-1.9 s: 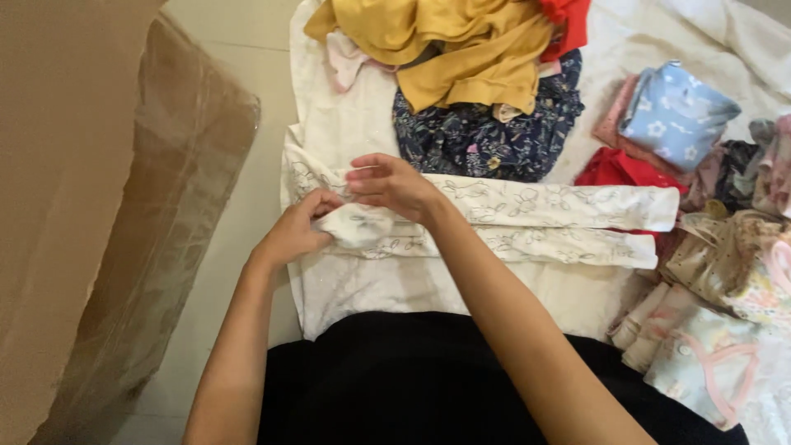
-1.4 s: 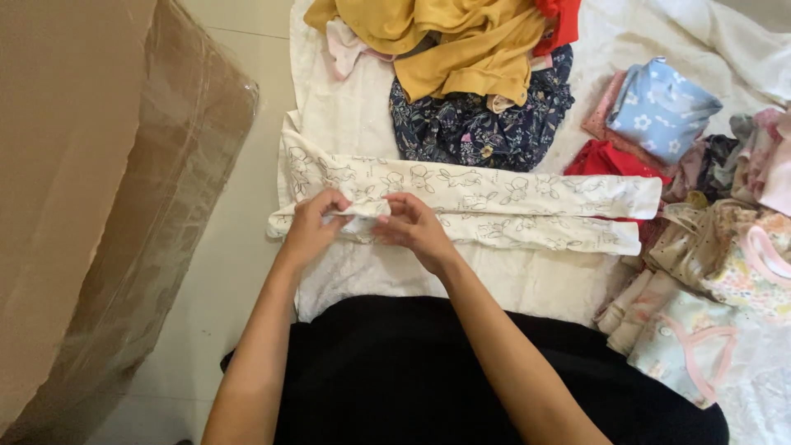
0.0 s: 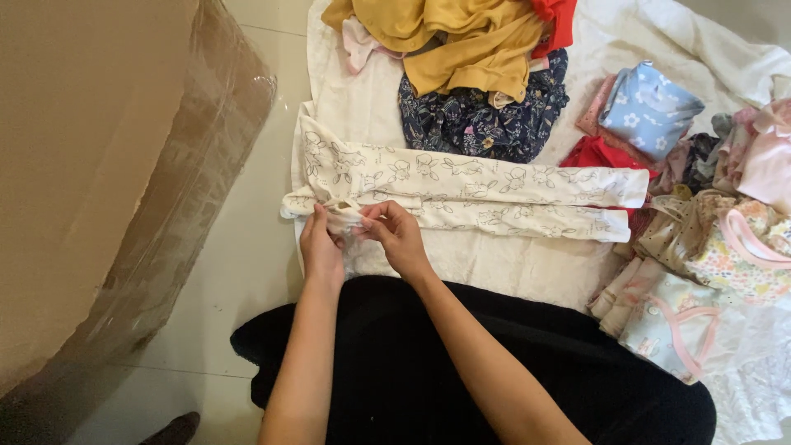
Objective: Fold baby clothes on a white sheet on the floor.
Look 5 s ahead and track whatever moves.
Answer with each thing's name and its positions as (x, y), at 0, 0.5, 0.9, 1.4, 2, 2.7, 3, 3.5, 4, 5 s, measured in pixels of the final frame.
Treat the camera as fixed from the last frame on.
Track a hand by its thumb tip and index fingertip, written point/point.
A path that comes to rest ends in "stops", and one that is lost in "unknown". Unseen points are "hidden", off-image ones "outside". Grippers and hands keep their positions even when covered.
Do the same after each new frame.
cream bunny-print baby romper: (452, 195) (452, 193) (453, 195) (450, 194) (452, 196) (454, 200) (436, 200) (440, 199) (431, 195) (419, 196)
left hand: (317, 205)/(330, 209) (343, 219)/(334, 217) (330, 221)/(327, 211) (328, 223)/(324, 218) (345, 240)/(327, 196) (346, 194)/(345, 175) (351, 187)/(336, 172) (583, 249)/(590, 185) (573, 174)/(556, 166) (458, 188)/(465, 180)
right hand: (366, 219)/(368, 218) (359, 231)/(363, 220) (375, 219)/(375, 210) (372, 215)/(370, 208) (378, 239)/(363, 233) (418, 184)/(427, 184) (442, 197)/(450, 193) (607, 208)/(618, 210) (616, 216)/(602, 206) (488, 195)/(491, 174)

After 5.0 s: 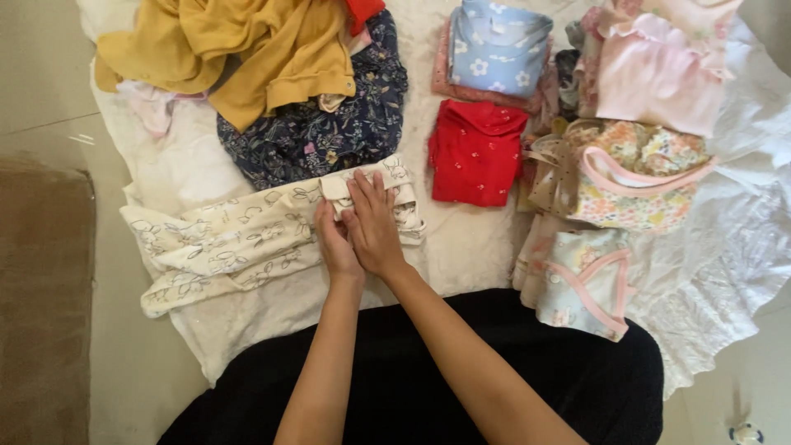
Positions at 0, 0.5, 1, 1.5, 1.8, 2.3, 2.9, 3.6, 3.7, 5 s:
cream bunny-print baby romper: (279, 235) (271, 232) (269, 229) (245, 239) (235, 234) (238, 235) (229, 247) (231, 237) (230, 237) (221, 238)
left hand: (323, 207)/(335, 191) (395, 228)/(382, 190) (374, 220)/(349, 190) (270, 230)/(299, 210) (257, 239)/(253, 232) (282, 244)/(268, 242) (296, 219)/(268, 197) (198, 241)/(230, 221) (191, 248)/(211, 229) (199, 228)/(156, 219)
right hand: (349, 208)/(351, 180) (422, 237)/(423, 191) (389, 217)/(395, 173) (286, 231)/(307, 178) (278, 228)/(272, 197) (268, 196)/(270, 176) (297, 188)/(301, 179) (254, 247)/(246, 217) (244, 257)/(230, 230) (222, 247)/(264, 215)

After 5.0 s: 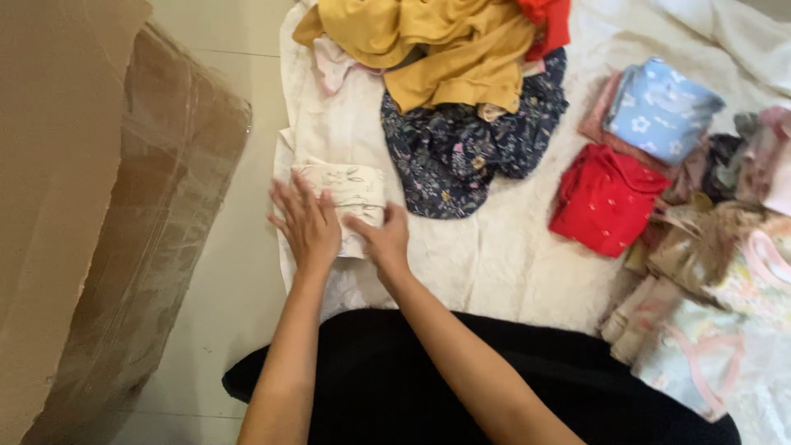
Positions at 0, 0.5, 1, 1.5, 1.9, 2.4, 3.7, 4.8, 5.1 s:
cream bunny-print baby romper: (344, 208) (409, 251) (645, 241) (635, 208) (688, 202) (648, 199) outside stops
navy floral baby dress: (470, 145) (470, 145) (470, 145) (470, 145) (470, 145) (470, 145) (459, 204) (488, 223) (601, 250)
left hand: (327, 192)/(291, 173) (381, 239)/(380, 206) (587, 221)/(584, 199) (598, 197)/(587, 184) (652, 201)/(666, 169) (626, 198)/(631, 175) (564, 45)/outside outside (491, 317)/(523, 217)
right hand: (347, 217)/(383, 199) (422, 289)/(408, 269) (637, 275)/(646, 251) (642, 236)/(634, 225) (648, 235)/(672, 225) (648, 198)/(665, 180) (633, 153)/(638, 136) (646, 422)/(610, 348) outside

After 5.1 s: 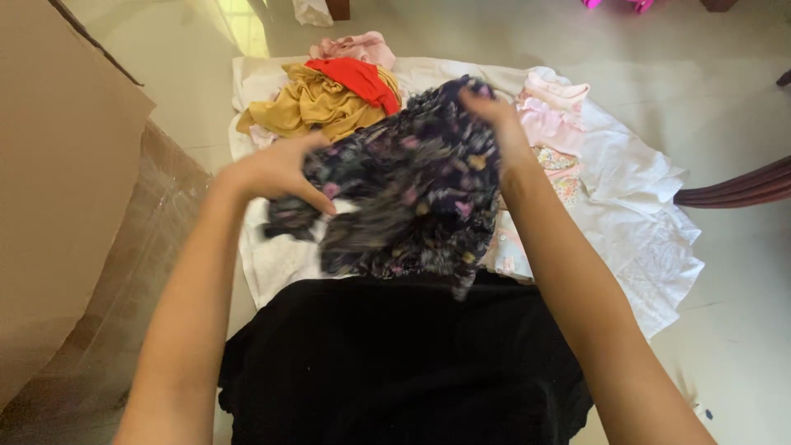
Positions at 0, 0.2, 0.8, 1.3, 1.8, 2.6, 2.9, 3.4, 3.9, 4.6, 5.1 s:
navy floral baby dress: (405, 188) (409, 164) (407, 183) (430, 190) (373, 165) (371, 203) (375, 188) (374, 166) (371, 178) (357, 182) (374, 238)
left hand: (331, 201)/(333, 154) (328, 148)/(331, 133) (380, 221)/(383, 174) (435, 247)/(442, 210) (331, 111)/(323, 90) (320, 164)/(327, 151) (278, 146)/(275, 130) (291, 141)/(299, 148) (300, 154)/(296, 146) (266, 138)/(262, 135) (357, 236)/(364, 237)
right hand: (454, 111)/(446, 104) (468, 152)/(441, 119) (465, 119)/(463, 91) (479, 107)/(472, 102) (397, 251)/(417, 196) (442, 190)/(437, 169) (461, 150)/(465, 129) (447, 149)/(447, 135) (448, 148)/(442, 141) (475, 147)/(473, 153) (423, 223)/(411, 226)

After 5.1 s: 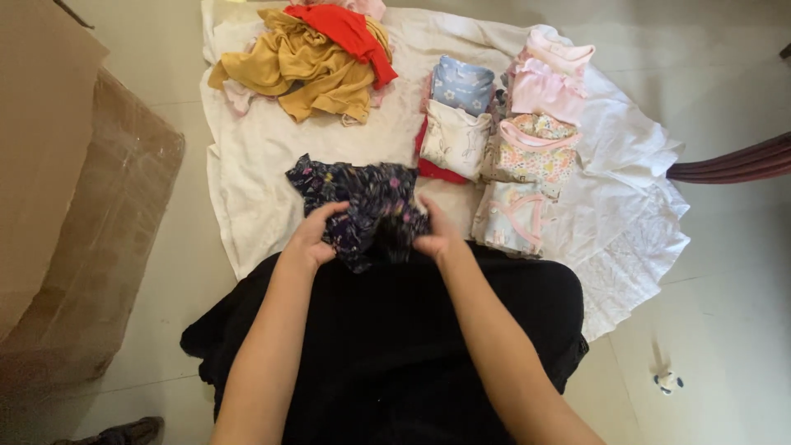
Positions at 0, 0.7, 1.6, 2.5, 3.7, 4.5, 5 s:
navy floral baby dress: (365, 208) (359, 184) (343, 192) (343, 187) (320, 121) (321, 190) (329, 196)
left hand: (347, 205)/(354, 206) (289, 156)/(309, 155) (239, 151)/(223, 142) (229, 131)/(216, 128) (165, 36)/(155, 36) (391, 266)/(386, 266) (289, 229)/(274, 228)
right hand: (417, 193)/(404, 195) (447, 163)/(435, 160) (432, 202)/(423, 192) (447, 174)/(437, 166) (440, 96)/(445, 92) (414, 213)/(410, 203) (412, 225)/(415, 224)

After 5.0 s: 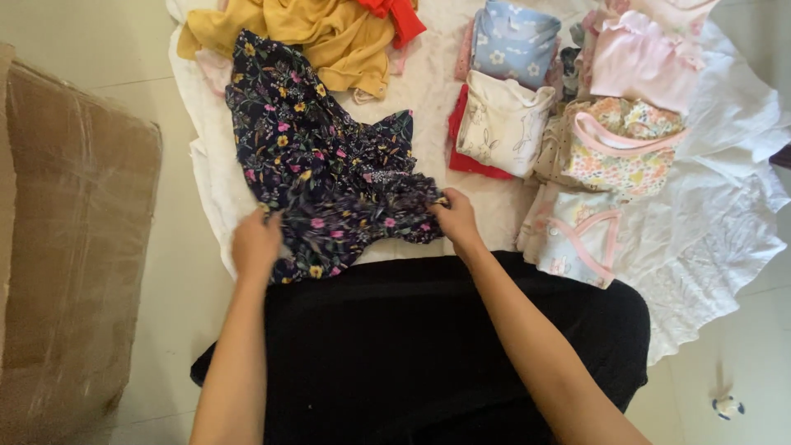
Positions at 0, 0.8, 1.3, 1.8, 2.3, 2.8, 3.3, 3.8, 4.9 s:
navy floral baby dress: (324, 173) (304, 189) (304, 187) (300, 188) (300, 189) (301, 188) (299, 187) (302, 187) (294, 187)
left hand: (279, 217)/(262, 216) (374, 218)/(366, 205) (387, 203)/(376, 207) (378, 193)/(377, 196) (387, 198)/(385, 200) (387, 197)/(386, 200) (382, 194)/(386, 201) (382, 194)/(371, 193) (373, 178)/(380, 171)
right hand: (427, 204)/(431, 202) (384, 188)/(380, 179) (392, 172)/(392, 172) (397, 185)/(393, 177) (390, 187)/(393, 185) (391, 187)/(389, 179) (391, 199)/(386, 189) (388, 195)/(384, 186) (405, 214)/(413, 196)

